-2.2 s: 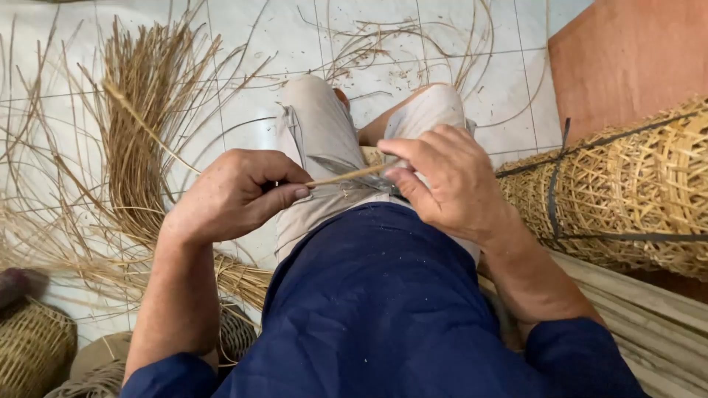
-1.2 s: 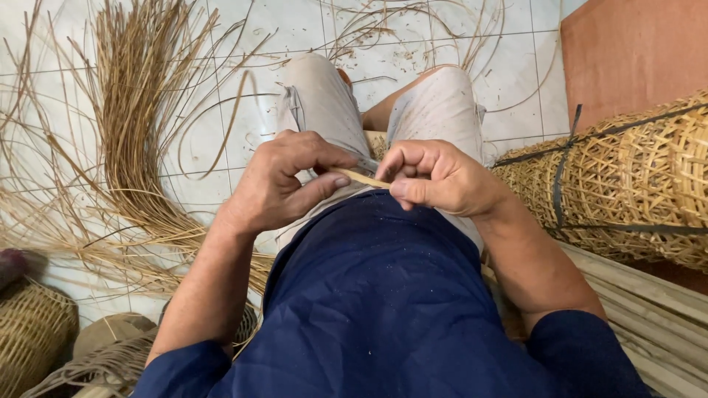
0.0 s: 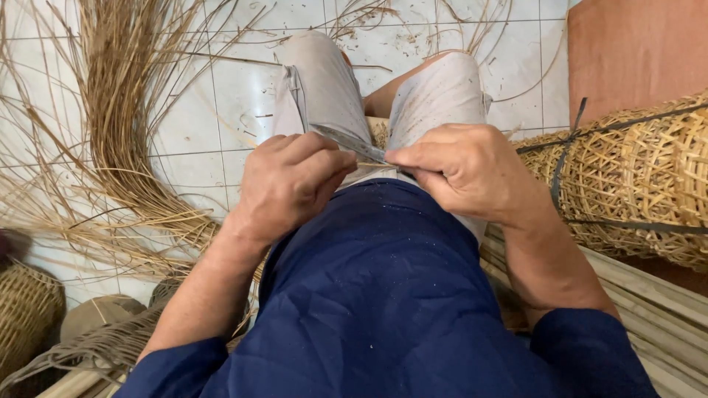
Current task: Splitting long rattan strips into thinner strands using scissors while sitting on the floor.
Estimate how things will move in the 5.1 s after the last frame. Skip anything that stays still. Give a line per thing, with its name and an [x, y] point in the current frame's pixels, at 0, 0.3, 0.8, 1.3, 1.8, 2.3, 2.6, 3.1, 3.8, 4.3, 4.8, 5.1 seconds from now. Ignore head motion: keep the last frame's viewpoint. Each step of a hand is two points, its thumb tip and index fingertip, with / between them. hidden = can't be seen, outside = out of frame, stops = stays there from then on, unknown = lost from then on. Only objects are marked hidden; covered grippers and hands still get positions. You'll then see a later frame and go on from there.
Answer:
long thin rattan strip: [371, 166] [365, 165] [374, 169] [378, 173] [380, 178] [380, 174] [371, 174] [353, 174] [330, 160] [342, 168] [342, 165] [356, 162]
left hand: [348, 162]/[349, 162] [344, 161]/[343, 171] [353, 167]/[364, 160] [359, 178]/[359, 162] [352, 183]/[347, 182] [353, 185]/[369, 175] [350, 185]/[361, 179] [324, 188]/[331, 181] [257, 185]/[243, 179] [249, 194]/[252, 194] [261, 188]/[255, 178] [335, 176]/[339, 172]
right hand: [409, 161]/[389, 162] [404, 163]/[387, 165] [404, 160]/[387, 168] [434, 167]/[428, 161] [430, 175]/[424, 161] [422, 163]/[409, 155] [401, 164]/[383, 169] [387, 167]/[370, 168] [466, 132]/[464, 132] [476, 134]/[477, 134] [448, 148]/[446, 146] [415, 139]/[407, 135]

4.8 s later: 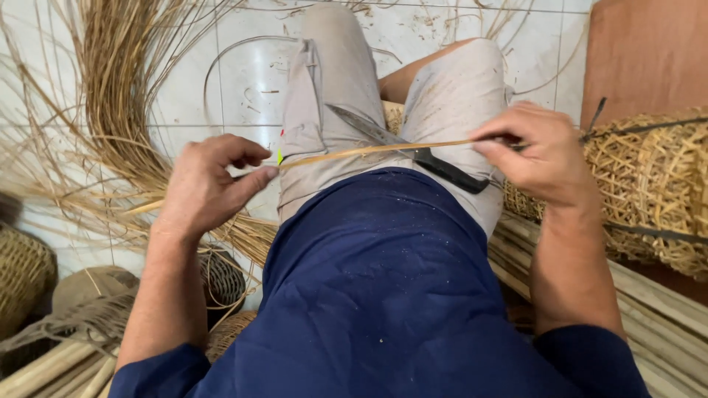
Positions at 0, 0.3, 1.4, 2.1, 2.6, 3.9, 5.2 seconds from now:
long thin rattan strip: [360, 151] [373, 149] [378, 111] [405, 119] [396, 118] [399, 154] [408, 184]
black-handled knife: [405, 148] [405, 148] [426, 135] [423, 149] [414, 153] stops
left hand: [273, 170]/[267, 159] [350, 162]/[354, 158] [370, 129]/[376, 108] [396, 127]/[395, 134] [372, 134]/[373, 142] [388, 160]/[394, 156] [404, 187]/[408, 186]
right hand: [473, 142]/[470, 139] [438, 129]/[430, 125] [420, 155]/[400, 112] [409, 164]/[391, 108] [401, 172]/[386, 116] [408, 148]/[403, 138] [413, 178]/[404, 179]

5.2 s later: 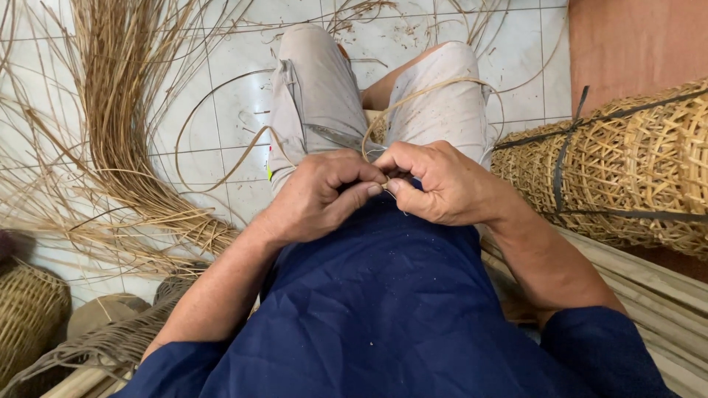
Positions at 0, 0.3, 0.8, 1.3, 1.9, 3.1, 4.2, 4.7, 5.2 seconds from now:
long thin rattan strip: [385, 186] [383, 185] [376, 173] [376, 175] [366, 173] [383, 167] [389, 181] [387, 193] [385, 206]
left hand: [380, 188]/[384, 187] [375, 191]/[378, 188] [369, 184]/[373, 179] [367, 178]/[371, 169] [361, 179]/[369, 177] [378, 178]/[378, 175] [385, 196]/[389, 190] [380, 198]/[382, 193] [378, 213]/[377, 213]
right hand: [389, 180]/[381, 182] [390, 180]/[376, 180] [383, 171]/[376, 164] [389, 178]/[378, 174] [373, 171]/[366, 170] [387, 173]/[404, 181] [395, 186]/[410, 194] [394, 189]/[409, 198] [394, 209]/[398, 221]

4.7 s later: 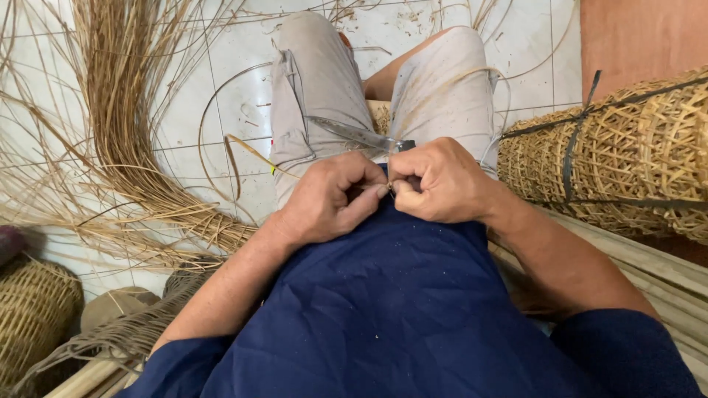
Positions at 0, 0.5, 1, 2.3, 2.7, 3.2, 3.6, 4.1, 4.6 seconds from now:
long thin rattan strip: [389, 186] [388, 200] [374, 177] [366, 170] [357, 177] [352, 182] [349, 167] [347, 176] [350, 182]
left hand: [383, 191]/[385, 186] [381, 207]/[379, 207] [354, 189]/[354, 190] [343, 188]/[343, 190] [322, 197]/[320, 199] [293, 210]/[292, 212] [278, 204]/[276, 210] [299, 198]/[297, 197] [305, 201]/[301, 199]
right hand: [396, 182]/[413, 190] [397, 202]/[402, 214] [437, 166]/[435, 183] [418, 108]/[395, 140] [438, 102]/[426, 131] [513, 84]/[497, 110] [635, 38]/outside [392, 159]/[391, 151] [399, 162]/[407, 162]

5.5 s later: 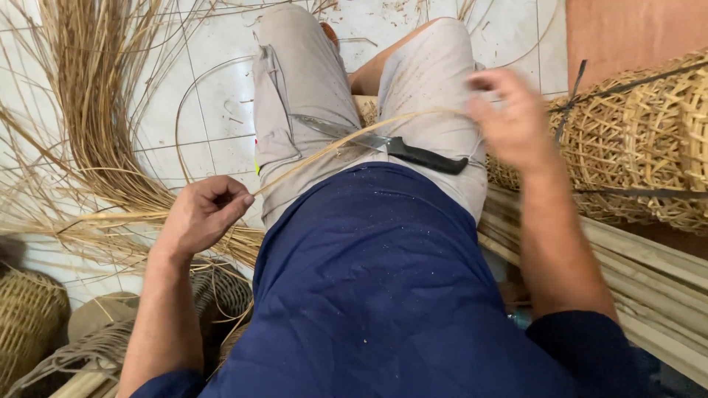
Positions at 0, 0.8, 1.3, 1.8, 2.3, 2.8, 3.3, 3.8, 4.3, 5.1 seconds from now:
long thin rattan strip: [326, 150] [329, 130] [311, 76] [388, 55] [352, 88] [350, 136] [345, 94] [313, 71] [311, 59] [338, 110]
black-handled knife: [382, 144] [382, 144] [362, 137] [392, 115] [480, 120] [401, 120] [675, 12] [488, 128] [377, 121] [375, 114]
left hand: [250, 199]/[245, 206] [256, 178]/[250, 190] [295, 116]/[299, 117] [356, 95]/[358, 100] [299, 142]/[305, 147] [307, 172]/[312, 175] [211, 201]/[215, 208] [280, 108]/[282, 108] [298, 91]/[293, 84] [319, 129]/[322, 130]
right hand: [467, 100]/[466, 80] [538, 38]/[533, 35] [365, 149]/[358, 130] [394, 139]/[370, 81] [470, 86]/[444, 23] [408, 140]/[389, 103] outside [485, 110]/[457, 65] [380, 140]/[377, 54] [379, 121]/[358, 82]

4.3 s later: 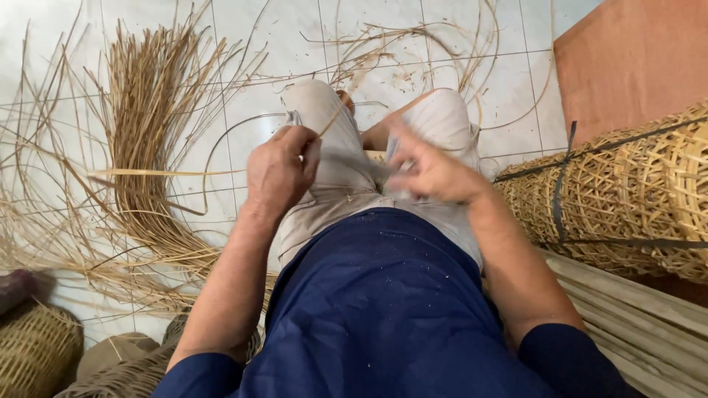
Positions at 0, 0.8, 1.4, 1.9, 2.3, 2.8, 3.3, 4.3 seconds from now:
long thin rattan strip: [330, 122] [351, 162] [350, 151] [359, 168] [350, 161] [322, 176] [212, 26] [370, 177]
black-handled knife: [384, 171] [381, 166] [408, 169] [444, 132] [510, 97] [657, 92] [386, 187] [392, 195]
left hand: [318, 147]/[314, 141] [334, 177]/[337, 179] [319, 186]/[324, 186] [280, 224]/[285, 225] [182, 259]/[186, 266] [100, 253]/[104, 258] [227, 96]/[232, 94] [356, 179]/[357, 172]
right hand: [387, 187]/[384, 118] [386, 172]/[369, 140] [400, 160]/[365, 130] [445, 141]/[431, 112] [512, 109]/[495, 78] [674, 68]/[656, 61] [373, 200]/[366, 177] [384, 178]/[380, 187]

